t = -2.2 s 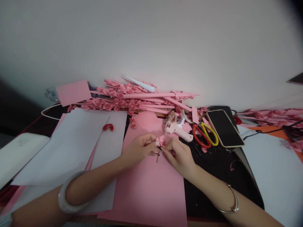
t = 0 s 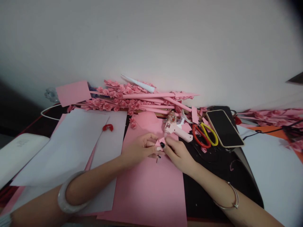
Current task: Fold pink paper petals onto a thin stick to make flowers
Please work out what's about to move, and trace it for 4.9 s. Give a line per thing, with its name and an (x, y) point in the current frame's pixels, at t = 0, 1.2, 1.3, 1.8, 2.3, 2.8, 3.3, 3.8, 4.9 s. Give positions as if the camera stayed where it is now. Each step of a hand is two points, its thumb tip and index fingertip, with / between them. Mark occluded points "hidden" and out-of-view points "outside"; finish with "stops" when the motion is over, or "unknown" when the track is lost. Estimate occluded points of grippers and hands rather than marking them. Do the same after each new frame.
left hand: (163, 148)/(161, 142) (155, 136)/(159, 140) (156, 135)/(159, 140) (161, 143)/(161, 135) (161, 145)/(163, 139) (161, 145)/(164, 138) (161, 147)/(165, 139) (162, 148)/(163, 148) (160, 147)/(161, 149)
right hand: (163, 144)/(168, 152) (167, 144)/(164, 146) (166, 144)/(163, 145) (161, 147)/(163, 141) (163, 145)/(163, 146) (164, 143)/(165, 146) (166, 142)/(167, 146) (165, 145)/(168, 149) (165, 145)/(165, 152)

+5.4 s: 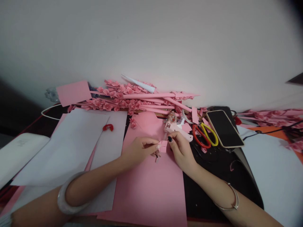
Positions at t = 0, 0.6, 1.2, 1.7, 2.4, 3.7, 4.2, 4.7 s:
small folded pink paper piece: (162, 146) (160, 142) (160, 141) (159, 141) (161, 143) (157, 145) (157, 145) (158, 149)
left hand: (160, 146)/(162, 153) (160, 144)/(159, 144) (159, 144)/(160, 143) (160, 144)/(160, 143) (163, 148)/(161, 149) (162, 147)/(158, 150) (161, 147)/(158, 149) (161, 153)/(158, 157)
right hand: (170, 139)/(169, 142) (165, 143)/(167, 145) (163, 146)/(166, 149) (162, 147)/(162, 147) (165, 145)/(169, 155) (168, 145)/(165, 148) (164, 146)/(161, 145) (160, 149)/(160, 150)

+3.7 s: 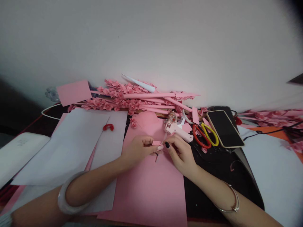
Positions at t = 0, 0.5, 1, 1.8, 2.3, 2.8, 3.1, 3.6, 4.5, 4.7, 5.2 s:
small folded pink paper piece: (158, 145) (158, 145) (158, 149) (161, 149) (162, 149) (162, 155) (163, 158) (161, 157) (158, 142) stops
left hand: (162, 147)/(158, 150) (161, 147)/(158, 149) (161, 153)/(158, 156) (165, 148)/(163, 153) (165, 151)/(165, 155) (164, 159)/(162, 161) (162, 160)/(162, 162) (164, 161)/(163, 162) (158, 139)/(159, 140) (160, 141)/(159, 137) (159, 142)/(160, 135)
right hand: (168, 145)/(165, 148) (164, 146)/(161, 145) (161, 149)/(160, 150) (174, 144)/(160, 147) (176, 144)/(162, 152) (160, 149)/(170, 158) (159, 153)/(171, 159) (161, 151)/(169, 161) (166, 146)/(162, 146) (166, 145)/(163, 139) (165, 147)/(163, 140)

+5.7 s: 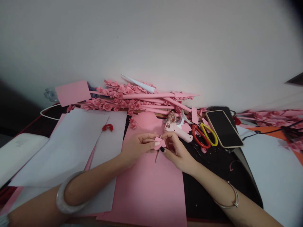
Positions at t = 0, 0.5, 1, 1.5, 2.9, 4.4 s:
small folded pink paper piece: (160, 143) (159, 141) (161, 148) (160, 143) (158, 147) (162, 154)
left hand: (159, 144)/(161, 137) (160, 141)/(160, 136) (161, 151)/(162, 152) (163, 145)/(158, 147) (161, 151)/(162, 152) (165, 157)/(161, 160)
right hand: (162, 148)/(161, 141) (163, 146)/(163, 140) (166, 143)/(167, 148) (168, 144)/(164, 142) (165, 147)/(164, 150) (164, 147)/(166, 152)

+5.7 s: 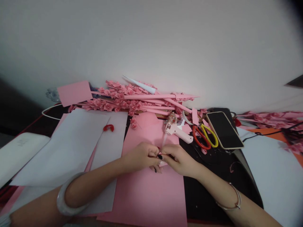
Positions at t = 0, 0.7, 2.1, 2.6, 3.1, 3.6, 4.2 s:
small folded pink paper piece: (162, 159) (160, 144) (161, 144) (161, 144) (161, 144) (162, 144) (161, 148)
left hand: (167, 165)/(164, 165) (160, 145)/(159, 148) (159, 139)/(158, 147) (158, 141)/(157, 146) (159, 141)/(160, 145) (161, 144)/(162, 145) (162, 146)/(159, 149)
right hand: (160, 155)/(170, 163) (172, 141)/(169, 141) (165, 143)/(166, 143) (164, 142)/(166, 143) (165, 144)/(166, 147) (164, 144)/(165, 147) (162, 149)/(161, 158)

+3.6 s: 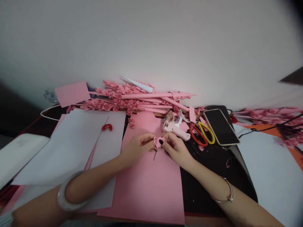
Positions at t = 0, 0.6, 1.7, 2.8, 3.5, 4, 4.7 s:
small folded pink paper piece: (159, 142) (158, 145) (158, 141) (159, 145) (159, 148) (158, 149) (158, 144)
left hand: (158, 142)/(159, 143) (159, 143)/(157, 146) (158, 141)/(156, 142) (160, 152)/(160, 150) (161, 155)/(158, 148) (162, 153)/(157, 155) (161, 147)/(160, 151)
right hand: (162, 141)/(163, 144) (159, 146)/(159, 155) (162, 143)/(164, 152) (159, 147)/(160, 154) (158, 149)/(161, 156) (161, 147)/(163, 158) (163, 144)/(164, 149)

